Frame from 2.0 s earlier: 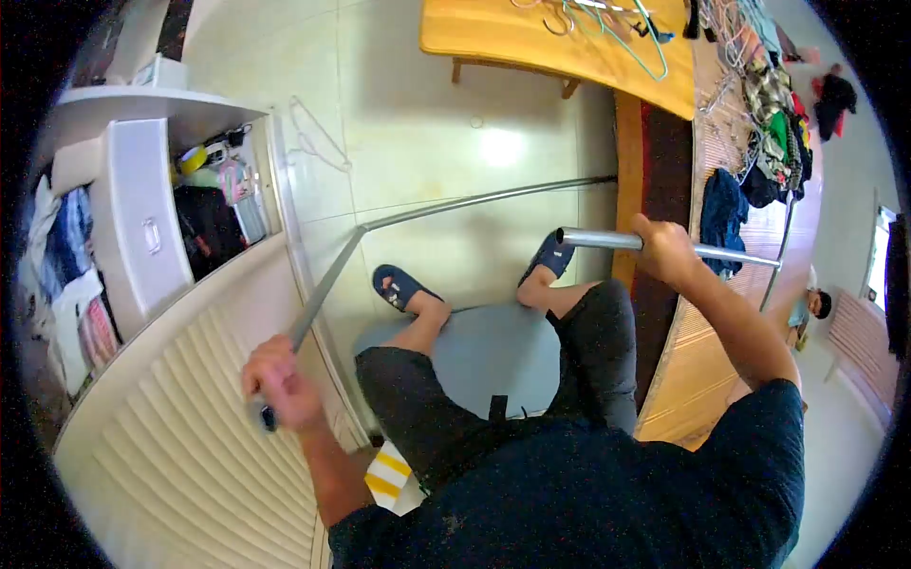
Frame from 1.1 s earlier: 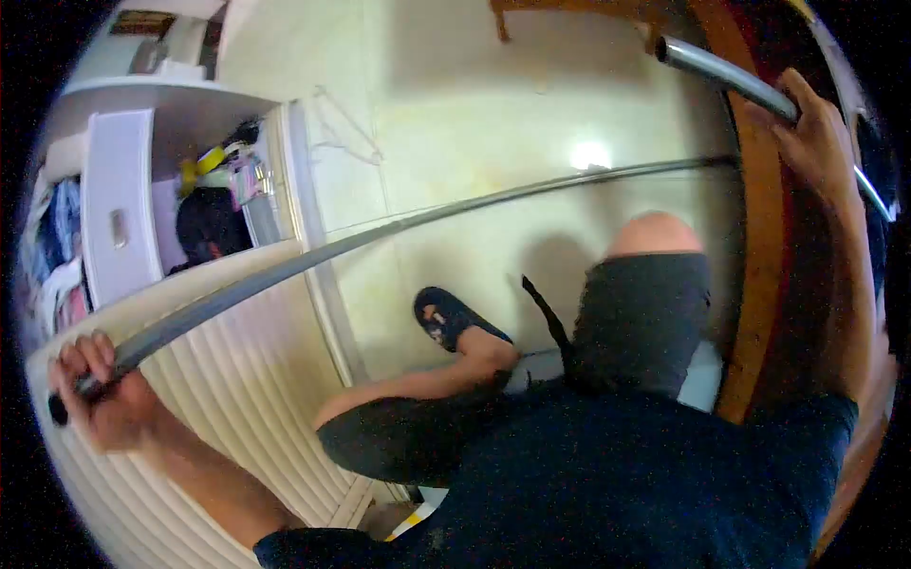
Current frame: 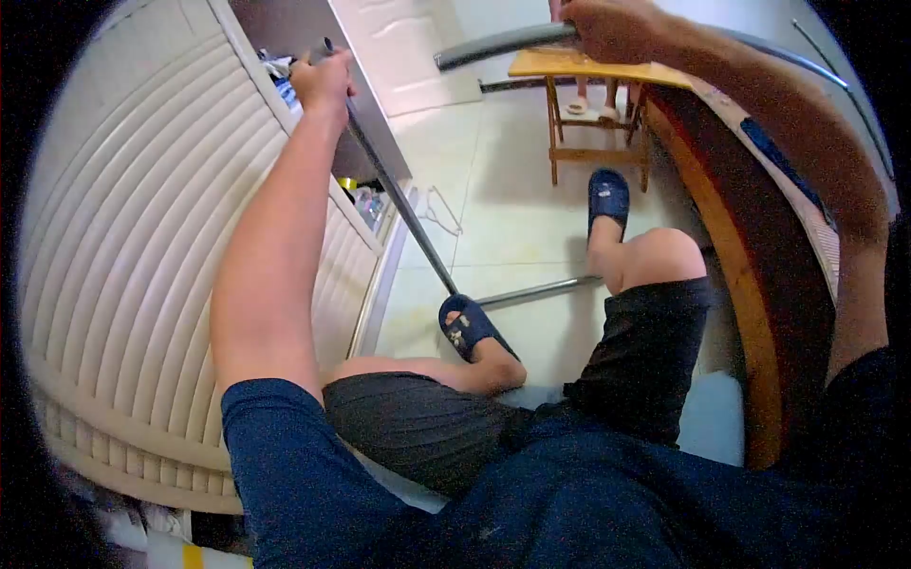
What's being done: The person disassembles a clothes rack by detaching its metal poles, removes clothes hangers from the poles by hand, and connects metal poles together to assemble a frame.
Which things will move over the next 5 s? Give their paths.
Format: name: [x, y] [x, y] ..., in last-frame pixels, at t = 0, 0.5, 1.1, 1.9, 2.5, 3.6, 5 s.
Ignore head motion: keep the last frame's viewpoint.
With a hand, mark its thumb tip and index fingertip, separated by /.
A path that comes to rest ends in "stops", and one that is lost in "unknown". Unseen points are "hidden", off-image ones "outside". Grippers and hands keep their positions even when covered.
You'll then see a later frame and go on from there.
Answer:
L-shaped metal pole frame: [438, 267] [440, 301] [407, 244] [393, 242] [474, 249] [411, 210] [462, 214]
T-shaped metal pole: [669, 31] [686, 82] [547, 48] [520, 55] [628, 52] [568, 64] [616, 35]
left hand: [347, 54]/[339, 56] [348, 95]/[324, 77] [350, 108]/[339, 84] [367, 110]/[347, 83] [372, 106]/[353, 92] [381, 106]/[350, 63] [393, 89]/[384, 76]
right hand: [582, 35]/[583, 31] [603, 88]/[608, 82] [515, 56]/[520, 55] [468, 67]/[483, 67] [462, 82]/[462, 78] [712, 28]/[711, 53] [714, 10]/[710, 24]

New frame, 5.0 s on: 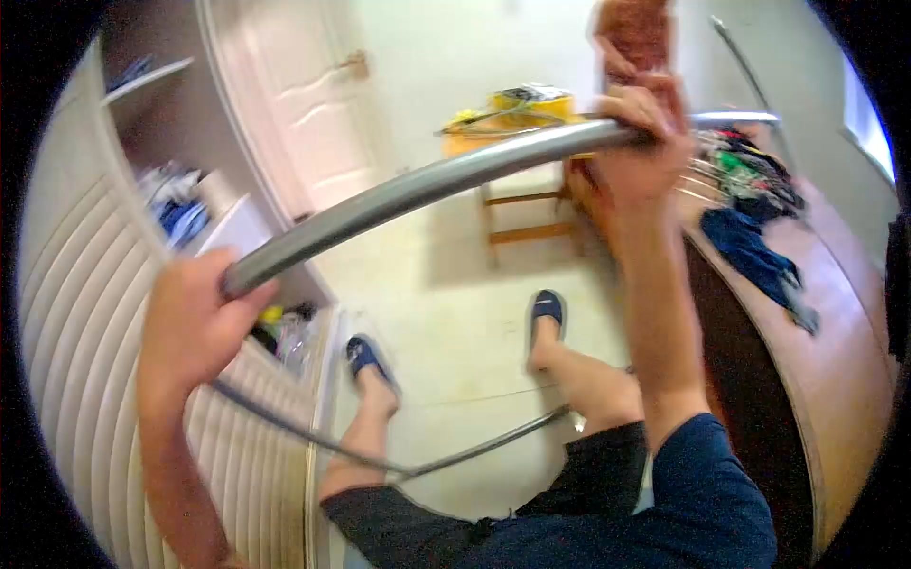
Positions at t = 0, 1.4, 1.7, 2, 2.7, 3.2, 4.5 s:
L-shaped metal pole frame: [363, 459] [326, 482] [323, 478] [322, 480] [319, 482] [393, 456] [326, 480]
T-shaped metal pole: [541, 145] [423, 168] [417, 160] [416, 166] [397, 170] [519, 118] [421, 163]
left hand: [248, 296]/[233, 282] [257, 252]/[248, 254] [254, 234]/[242, 246] [292, 253]/[265, 259] [270, 248]/[256, 248] [256, 221]/[249, 221] [269, 224]/[251, 244]
right hand: [682, 80]/[676, 105] [643, 64]/[661, 99] [640, 62]/[658, 91] [634, 58]/[639, 81] [630, 59]/[634, 81] [595, 54]/[589, 58] [667, 71]/[672, 97]

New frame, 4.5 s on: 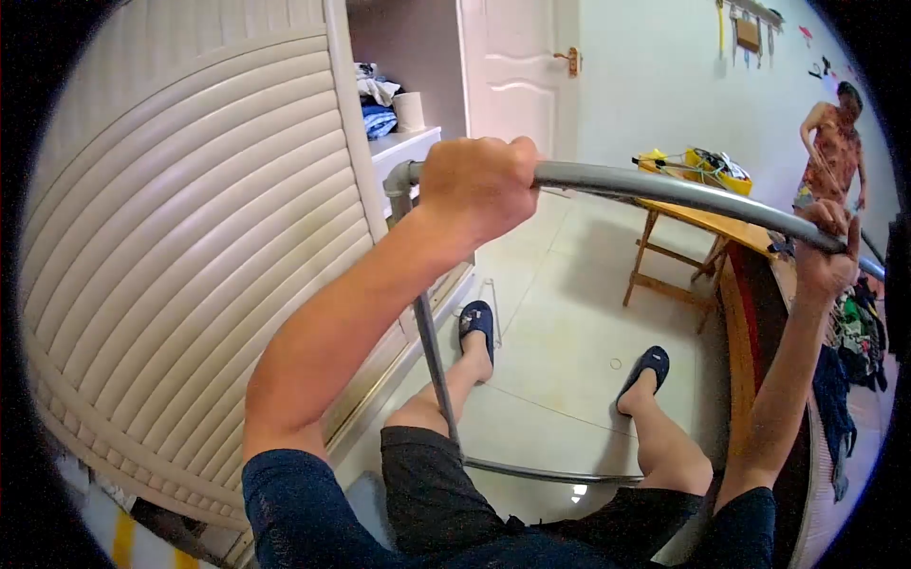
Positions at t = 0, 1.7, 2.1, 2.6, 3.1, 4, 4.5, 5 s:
L-shaped metal pole frame: [447, 413] [497, 388] [501, 392] [508, 393] [521, 396] stops
T-shaped metal pole: [683, 192] [750, 226] [786, 238] [768, 245] [819, 272] [791, 269] [799, 269] [774, 264]
left hand: [538, 164]/[509, 171] [462, 161]/[453, 146] [452, 156]/[438, 153] [461, 147]/[437, 157] [460, 146]/[437, 156] [459, 145]/[440, 162] [480, 140]/[451, 162] [465, 140]/[443, 160]
right hand: [849, 214]/[845, 236] [858, 247]/[850, 265] [845, 233]/[842, 251] unknown

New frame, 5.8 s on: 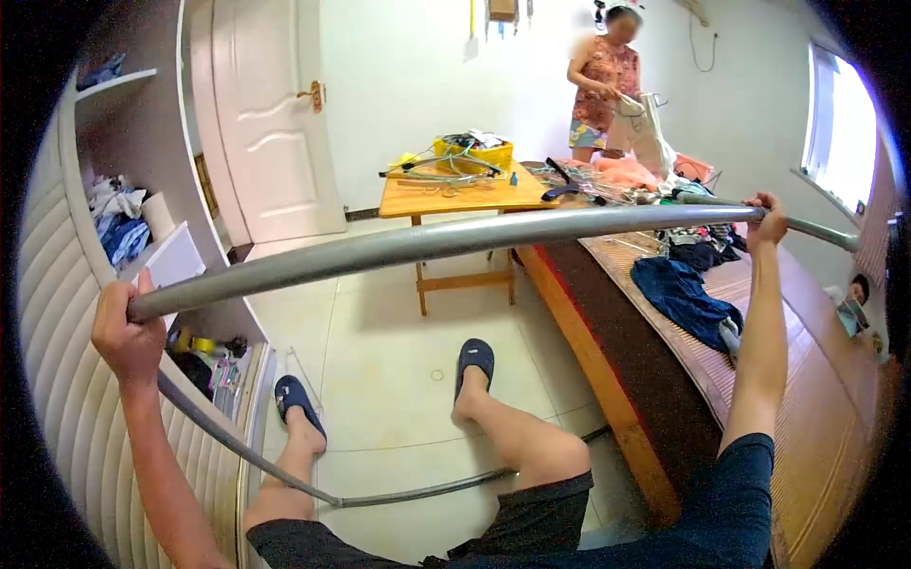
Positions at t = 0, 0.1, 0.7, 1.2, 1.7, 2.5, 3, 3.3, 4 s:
L-shaped metal pole frame: [295, 484] [294, 482] [302, 485] [265, 485] [257, 486] [297, 479] [308, 482] [319, 479] [302, 481]
T-shaped metal pole: [505, 230] [498, 231] [530, 235] [410, 229] [396, 219] [530, 237] [549, 222] [548, 202] [407, 217]
left hand: [143, 273]/[132, 304] [139, 275]/[131, 305] [131, 284]/[126, 303] [136, 305]/[131, 310] [133, 300]/[125, 303] [130, 309]/[125, 305] [159, 328]/[157, 324] [294, 372]/[289, 363] [117, 303]/[118, 291]
right hand: [765, 192]/[759, 194] [766, 191]/[761, 191] [765, 189]/[758, 195] [774, 200]/[768, 197] [767, 189]/[757, 193] [786, 197]/[757, 208] [773, 179]/[762, 218] [761, 182]/[763, 224] [772, 191]/[772, 198]

